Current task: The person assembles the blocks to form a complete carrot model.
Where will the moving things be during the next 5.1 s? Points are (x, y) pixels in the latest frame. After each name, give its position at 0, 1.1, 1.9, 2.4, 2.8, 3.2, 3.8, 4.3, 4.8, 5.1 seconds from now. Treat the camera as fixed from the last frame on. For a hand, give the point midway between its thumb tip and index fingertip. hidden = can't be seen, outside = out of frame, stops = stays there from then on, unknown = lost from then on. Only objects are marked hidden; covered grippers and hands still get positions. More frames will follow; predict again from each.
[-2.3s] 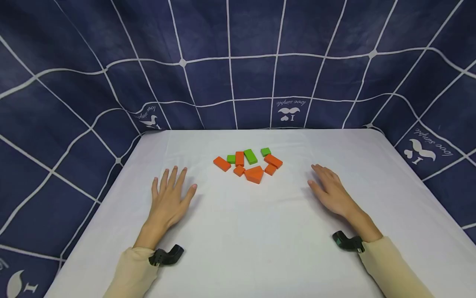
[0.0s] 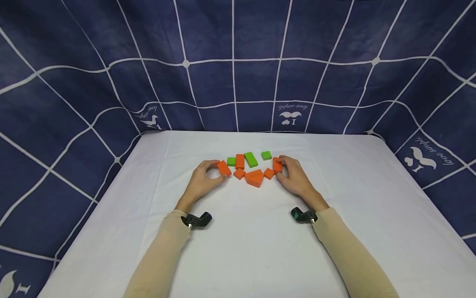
orange rectangular block: (224, 169) (239, 193) (239, 198) stops
orange rectangular block: (277, 165) (272, 175) (251, 197) stops
orange triangular block: (256, 182) (256, 182) (256, 182) (256, 182) (256, 178) (264, 171) (269, 164) stops
small orange square block: (269, 174) (269, 174) (269, 174) (269, 174) (269, 174) (273, 171) (277, 170) stops
left hand: (219, 170) (235, 197) (236, 200) stops
right hand: (277, 166) (270, 176) (248, 200) (247, 201) (247, 194) (252, 186) (253, 178) (253, 177) (255, 173) (257, 180)

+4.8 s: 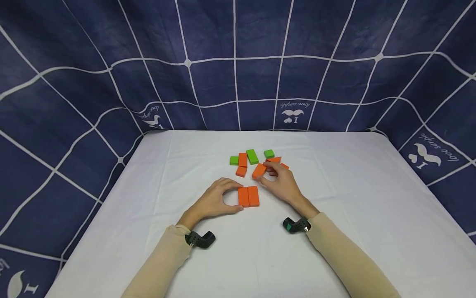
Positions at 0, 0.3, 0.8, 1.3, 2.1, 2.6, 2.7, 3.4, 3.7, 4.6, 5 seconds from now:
orange rectangular block: (259, 171) (261, 178) (264, 192) (263, 195) (262, 193) stops
small orange square block: (285, 166) (285, 166) (285, 166) (285, 166) (285, 166) (282, 169) (283, 168) (281, 170) (278, 173) (255, 202) (250, 208)
right hand: (258, 172) (260, 179) (263, 193) (262, 197) (262, 191) (279, 172) (282, 170) (282, 173) (279, 175) (256, 204) (250, 213)

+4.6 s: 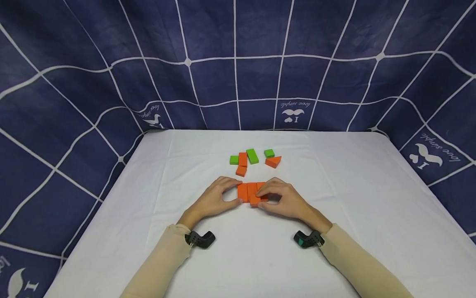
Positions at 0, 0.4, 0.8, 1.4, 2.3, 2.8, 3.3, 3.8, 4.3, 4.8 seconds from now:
small orange square block: (241, 171) (241, 171) (241, 171) (241, 171) (241, 171) (245, 173) (255, 173) (255, 176) (257, 186) (259, 201)
right hand: (255, 204) (250, 212) (251, 213) (250, 207) (246, 174) (245, 174) (252, 173) (252, 177) (252, 187) (255, 202)

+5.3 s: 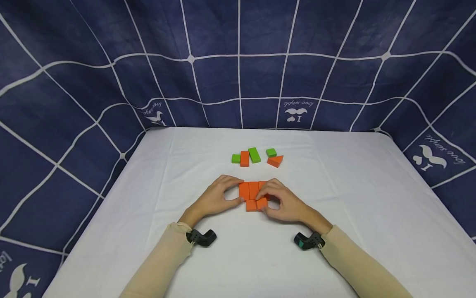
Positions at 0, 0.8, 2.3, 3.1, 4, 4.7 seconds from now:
orange rectangular block: (245, 158) (245, 158) (245, 158) (245, 158) (252, 168) (264, 172)
right hand: (257, 207) (255, 206) (258, 189) (249, 171) (254, 173) (260, 173)

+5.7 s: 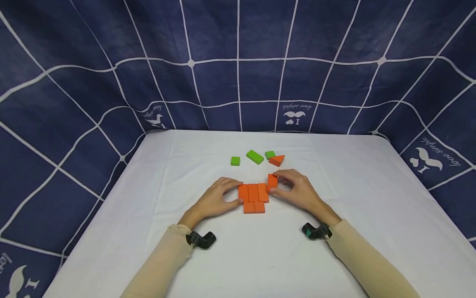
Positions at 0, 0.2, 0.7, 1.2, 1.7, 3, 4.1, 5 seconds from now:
orange rectangular block: (272, 183) (271, 189) (265, 200) (259, 214) (259, 222) (254, 223) stops
right hand: (270, 185) (268, 190) (262, 204) (255, 218) (253, 226) (251, 230) (250, 228) (250, 225)

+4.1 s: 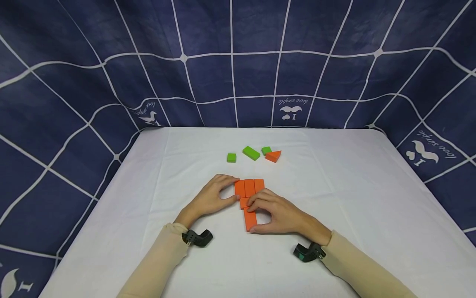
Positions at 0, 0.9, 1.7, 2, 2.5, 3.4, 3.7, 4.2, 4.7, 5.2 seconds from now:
right hand: (247, 226) (246, 223) (246, 221) (244, 221) (245, 213) (253, 205) (252, 205) (256, 183) (255, 163) (258, 163)

